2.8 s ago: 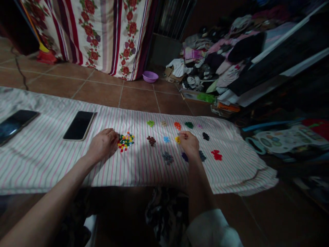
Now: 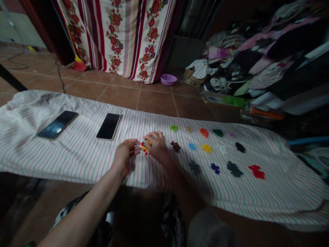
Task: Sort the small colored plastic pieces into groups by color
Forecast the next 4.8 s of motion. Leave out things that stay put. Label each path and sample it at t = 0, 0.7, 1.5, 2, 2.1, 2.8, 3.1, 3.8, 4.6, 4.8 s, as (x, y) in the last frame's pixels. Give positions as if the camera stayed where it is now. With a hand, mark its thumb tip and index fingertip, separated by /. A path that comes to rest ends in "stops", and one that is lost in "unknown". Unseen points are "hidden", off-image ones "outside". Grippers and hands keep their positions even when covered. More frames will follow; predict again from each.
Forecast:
small pink plastic piece: hidden (147, 140) (193, 136) (224, 136) (229, 136) (229, 135) hidden hidden hidden hidden
left hand: (136, 144)/(136, 141) (137, 146)/(136, 142) (136, 143)/(135, 139) (148, 150)/(149, 147) (148, 151)/(150, 147) (147, 151)/(148, 147) (146, 149)/(144, 140) (148, 158)/(140, 143) (141, 159)/(138, 150) (137, 158)/(136, 154)
right hand: (146, 140)/(143, 140) (148, 138)/(144, 140) (196, 138)/(191, 134) unknown

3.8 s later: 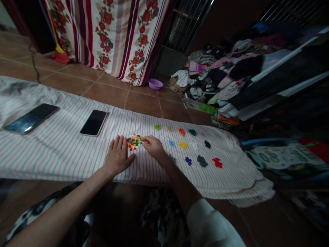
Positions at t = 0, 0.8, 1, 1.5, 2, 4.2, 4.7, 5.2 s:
small pink plastic piece: (142, 141) (142, 142) (142, 143) (142, 142) (145, 142) (198, 136) (200, 135) hidden
left hand: (133, 153)/(126, 139) (126, 154)/(123, 146) (122, 153)/(121, 150) (129, 146)/(128, 147) (128, 144)/(127, 146) unknown
right hand: (145, 143)/(141, 142) (144, 145)/(142, 143) (144, 145)/(141, 143) (145, 145)/(141, 143) (147, 145)/(144, 142) (196, 138)/(196, 134) (199, 137)/(198, 133) (156, 132)/(152, 130)

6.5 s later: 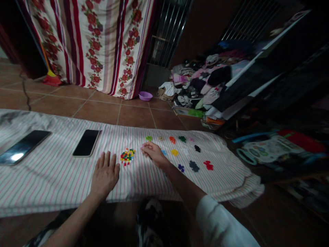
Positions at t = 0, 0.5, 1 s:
small pink plastic piece: (142, 148) (185, 146) (198, 141)
right hand: (141, 148)/(143, 148) (185, 144)/(184, 144) (200, 143)/(197, 143)

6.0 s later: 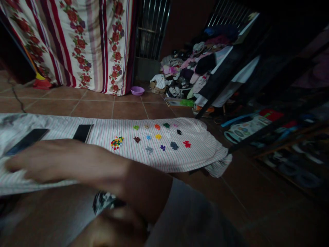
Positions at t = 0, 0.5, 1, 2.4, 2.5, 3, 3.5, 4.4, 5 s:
small yellow plastic piece: hidden hidden (124, 136) (162, 137) (162, 137) hidden hidden hidden hidden
small yellow plastic piece: hidden hidden hidden hidden hidden hidden hidden (122, 140) (130, 138)

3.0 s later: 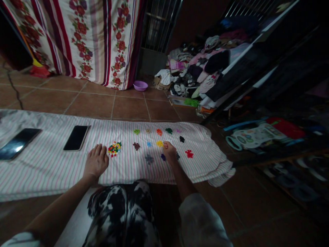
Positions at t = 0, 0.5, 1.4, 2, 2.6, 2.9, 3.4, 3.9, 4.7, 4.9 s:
small yellow plastic piece: hidden hidden (119, 146) (128, 145) (158, 145) hidden hidden hidden hidden hidden
right hand: (165, 147)/(162, 144) (164, 146)/(161, 142) (123, 148)/(119, 148) (129, 147)/(128, 146) (160, 146)/(158, 144) (165, 148)/(164, 147) (164, 148)/(162, 147) (160, 148)/(157, 146) (121, 153)/(118, 151) (121, 152)/(119, 152)

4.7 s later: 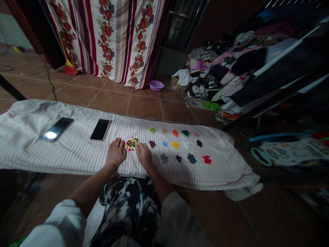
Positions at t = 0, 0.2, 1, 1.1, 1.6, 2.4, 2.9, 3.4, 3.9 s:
small white plastic piece: (136, 148) (136, 147) (152, 146) (158, 146) (186, 147) hidden hidden hidden hidden
left hand: (124, 148)/(125, 142) (124, 148)/(124, 142) (124, 149)/(125, 143) (124, 149)/(125, 143) (124, 148)/(124, 143) (124, 148)/(124, 143) (124, 148)/(124, 142) (123, 150)/(122, 142) (127, 167)/(122, 154)
right hand: (137, 149)/(135, 147) (138, 148)/(136, 148) (155, 150)/(152, 148) (162, 149)/(158, 147) (188, 149)/(185, 146) (193, 149)/(190, 145) (181, 144)/(178, 142) (139, 150)/(135, 147) (138, 150)/(135, 149)

